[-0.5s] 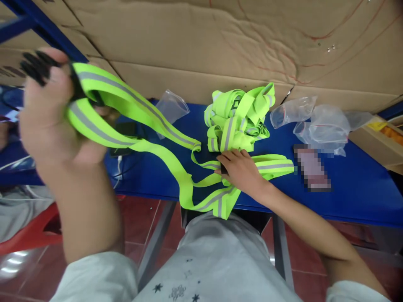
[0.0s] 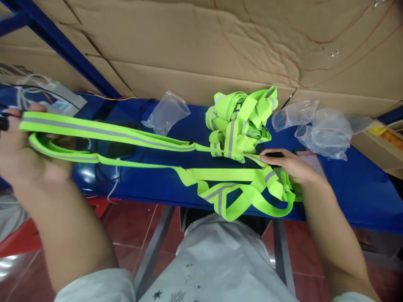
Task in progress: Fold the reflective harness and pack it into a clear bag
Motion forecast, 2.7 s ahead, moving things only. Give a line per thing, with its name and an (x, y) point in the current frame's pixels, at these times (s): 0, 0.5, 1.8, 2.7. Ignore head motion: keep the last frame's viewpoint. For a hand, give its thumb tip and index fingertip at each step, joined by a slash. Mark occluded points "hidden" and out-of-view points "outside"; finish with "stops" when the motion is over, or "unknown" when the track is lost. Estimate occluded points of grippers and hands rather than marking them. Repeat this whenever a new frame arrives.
neon green reflective harness with black buckle: (201, 172) (205, 172) (221, 179) (214, 175)
right hand: (258, 159)/(261, 162) (291, 166)/(284, 154) (255, 209)/(254, 199) (238, 215)/(244, 194)

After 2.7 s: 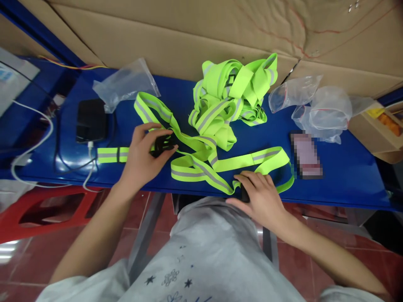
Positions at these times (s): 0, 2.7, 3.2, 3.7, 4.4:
neon green reflective harness with black buckle: (203, 159) (218, 169) (218, 170) (210, 157) (213, 159)
left hand: (174, 146)/(171, 133) (174, 167)/(187, 157) (179, 120)/(178, 100) (215, 135)/(225, 121) (224, 134)/(229, 132)

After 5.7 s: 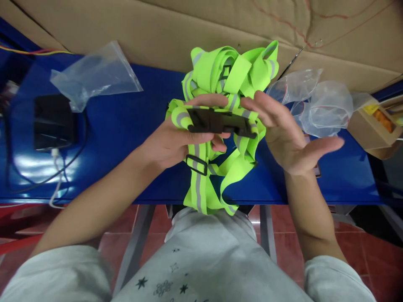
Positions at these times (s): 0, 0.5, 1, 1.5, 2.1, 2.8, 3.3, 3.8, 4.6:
neon green reflective harness with black buckle: (217, 151) (222, 155) (220, 155) (225, 165) (222, 152) (216, 149) (217, 152) hidden (217, 170)
left hand: (219, 136)/(225, 106) (218, 135)/(225, 109) (222, 137)/(233, 101) (221, 158)/(246, 121) (232, 132)/(226, 150) (241, 158)/(242, 136) (248, 155)/(246, 131) unknown
right hand: (330, 137)/(253, 101) (290, 131)/(226, 134) (277, 138)/(234, 147) unknown

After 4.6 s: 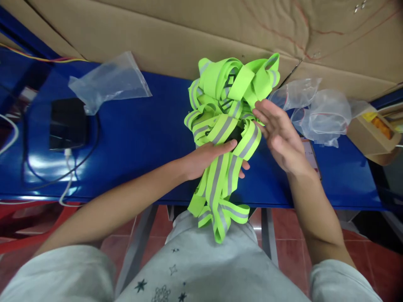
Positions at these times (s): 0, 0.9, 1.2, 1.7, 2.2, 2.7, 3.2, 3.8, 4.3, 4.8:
neon green reflective harness with black buckle: (222, 172) (227, 172) (231, 176) (226, 177) (226, 179) (230, 184) (230, 181) (242, 161) (254, 155) (252, 140)
left hand: (242, 140)/(246, 158) (233, 135)/(254, 156) (243, 157)/(255, 166) (245, 152)/(253, 159) (246, 155)/(247, 156) (252, 170)/(255, 182) (250, 161)/(251, 165) (243, 177)/(254, 182) (247, 195)/(260, 188) (261, 206)/(276, 188)
right hand: (267, 148)/(260, 106) (244, 147)/(238, 151) (244, 159)/(245, 131) (240, 162)/(229, 144) (230, 183)/(223, 141) (243, 177)/(226, 144) (244, 162)/(233, 147) (254, 138)/(257, 134) (278, 125)/(270, 127) (284, 115)/(272, 115)

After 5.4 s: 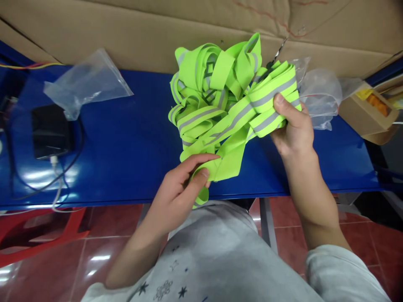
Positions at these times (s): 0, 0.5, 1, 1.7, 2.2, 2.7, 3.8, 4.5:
neon green reflective harness with black buckle: (246, 122) (249, 124) (261, 108) (255, 110) (254, 112) (247, 111) (249, 124) (248, 121)
left hand: (210, 167)/(216, 158) (219, 198)/(222, 187) (172, 172)/(176, 169) (168, 164)/(169, 156) (181, 172)/(180, 157) (182, 162)/(186, 162) (182, 201)/(178, 185) (229, 163)/(221, 165)
right hand: (271, 98)/(268, 96) (278, 99)/(273, 98) (303, 80)/(304, 80) (296, 81)/(296, 79) (293, 81)/(294, 82) (287, 83)/(288, 84) (282, 86)/(285, 80) (273, 97)/(272, 94)

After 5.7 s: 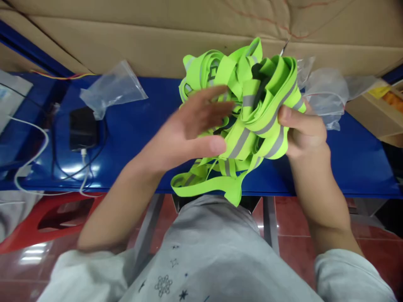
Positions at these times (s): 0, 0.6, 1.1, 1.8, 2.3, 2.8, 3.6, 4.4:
neon green reflective harness with black buckle: (258, 126) (224, 148) (208, 148) (221, 152) (211, 141) (209, 134) (230, 131) (221, 134)
left hand: (229, 160)/(233, 104) (236, 132)/(243, 146) unknown
right hand: (275, 108)/(264, 107) (238, 124)/(231, 106) (231, 144)/(206, 120) (221, 147)/(221, 128) (228, 150)/(210, 139) (217, 170)/(208, 127) (225, 131)/(227, 124) (264, 93)/(284, 80)

